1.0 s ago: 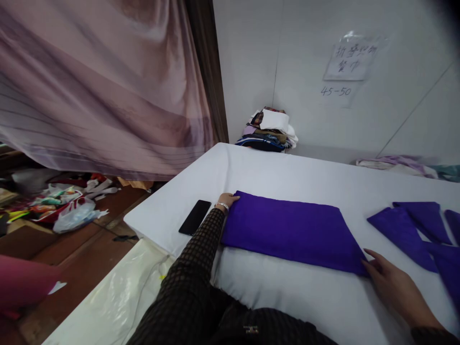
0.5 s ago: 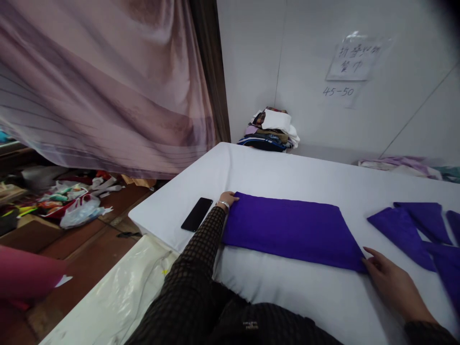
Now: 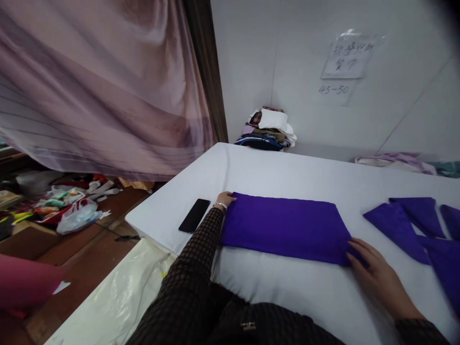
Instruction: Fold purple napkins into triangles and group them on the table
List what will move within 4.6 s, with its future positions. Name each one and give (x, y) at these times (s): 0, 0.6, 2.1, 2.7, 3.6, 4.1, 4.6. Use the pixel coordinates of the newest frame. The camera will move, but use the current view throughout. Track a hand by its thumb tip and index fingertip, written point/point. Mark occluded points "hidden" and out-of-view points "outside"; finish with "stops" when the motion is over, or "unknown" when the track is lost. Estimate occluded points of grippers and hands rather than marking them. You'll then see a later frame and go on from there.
purple napkin folded into a rectangle: (285, 228) (269, 219) (275, 221) (276, 222) (297, 213) (305, 214) (305, 214)
right hand: (349, 256)/(346, 244) (328, 254)/(324, 242) (352, 224)/(349, 219) (329, 207)/(329, 205) (346, 202)/(346, 194) (320, 235)/(318, 223) (314, 257)/(314, 237)

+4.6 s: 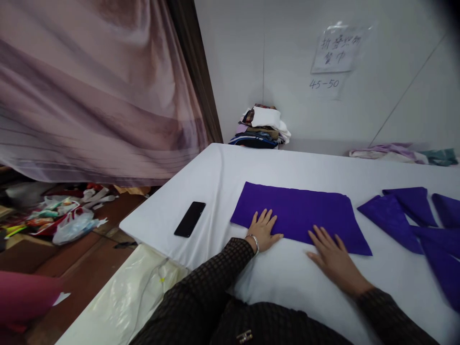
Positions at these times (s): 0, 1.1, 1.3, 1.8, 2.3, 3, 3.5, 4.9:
purple napkin folded into a rectangle: (299, 215) (299, 215) (299, 215) (299, 215) (299, 215) (299, 215) (299, 215) (297, 204)
left hand: (283, 237)/(277, 217) (280, 250)/(274, 227) (258, 242)/(252, 223) (270, 222)/(263, 206) (275, 212)/(268, 200) (262, 193)/(255, 185) (262, 193)/(255, 184) unknown
right hand: (310, 255)/(310, 234) (284, 260)/(280, 238) (311, 269)/(307, 246) (310, 255)/(308, 234) (312, 244)/(312, 227) (298, 202)/(302, 193) (354, 199)/(351, 193) (326, 208)/(319, 207)

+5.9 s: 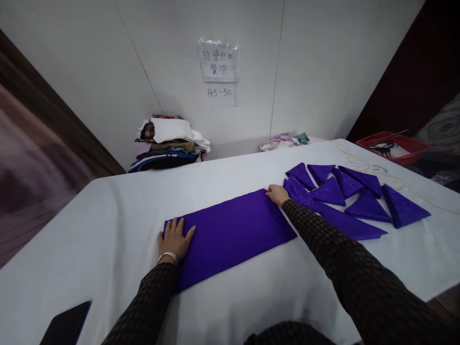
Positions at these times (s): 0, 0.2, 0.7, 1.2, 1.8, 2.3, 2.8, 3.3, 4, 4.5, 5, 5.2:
right hand: (267, 193)/(267, 194) (268, 192)/(266, 190) (270, 190)/(266, 186) (268, 192)/(265, 190) (266, 190)/(265, 193) (268, 187)/(267, 190) (268, 188)/(266, 190) (265, 192)/(265, 186) (267, 188)/(264, 181) (253, 195)/(251, 187) (226, 214)/(228, 201) (251, 199)/(257, 190)

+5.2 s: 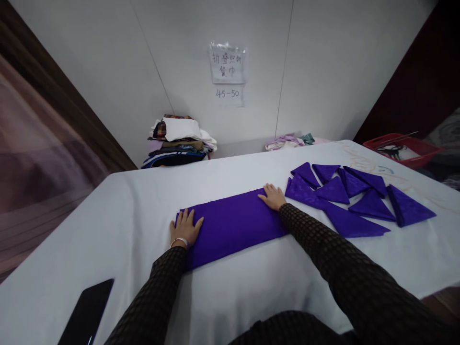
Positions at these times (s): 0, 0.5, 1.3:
right hand: (257, 195)/(262, 187) (233, 238)/(235, 217) (279, 220)/(281, 207)

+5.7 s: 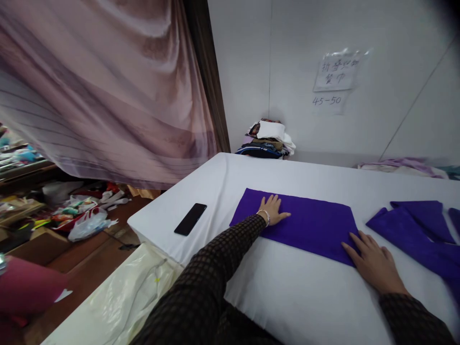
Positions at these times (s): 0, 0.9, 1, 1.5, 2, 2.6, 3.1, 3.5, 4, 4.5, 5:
left hand: (289, 213)/(280, 200) (259, 224)/(255, 210) (260, 228)/(255, 213) (275, 271)/(272, 242) (272, 259)/(268, 233) (271, 256)/(266, 233) (345, 294)/(335, 252) (319, 278)/(311, 246) (250, 243)/(242, 225) (296, 274)/(290, 239) (296, 273)/(289, 241)
right hand: (352, 250)/(344, 243) (351, 249)/(345, 241) (351, 248)/(346, 239) (350, 246)/(352, 236) (263, 244)/(264, 228) (339, 274)/(340, 250) (345, 278)/(344, 254) (345, 278)/(343, 254) (349, 285)/(346, 259) (298, 264)/(299, 242) (310, 280)/(305, 256)

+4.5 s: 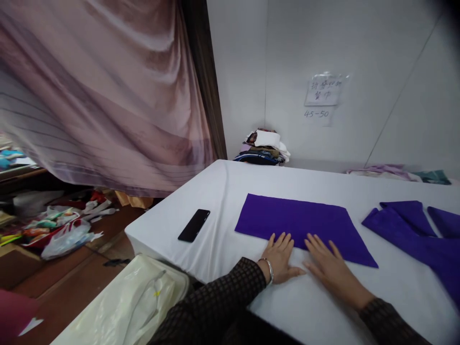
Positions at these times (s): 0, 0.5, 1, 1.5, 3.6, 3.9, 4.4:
left hand: (306, 272)/(296, 240) (305, 272)/(294, 242) (302, 270)/(291, 240) (247, 246)/(238, 230) (252, 248)/(246, 231) (254, 243)/(247, 227) (284, 260)/(280, 239)
right hand: (306, 264)/(303, 243) (317, 280)/(310, 257) (362, 293)/(353, 263) (363, 293)/(353, 265) unknown

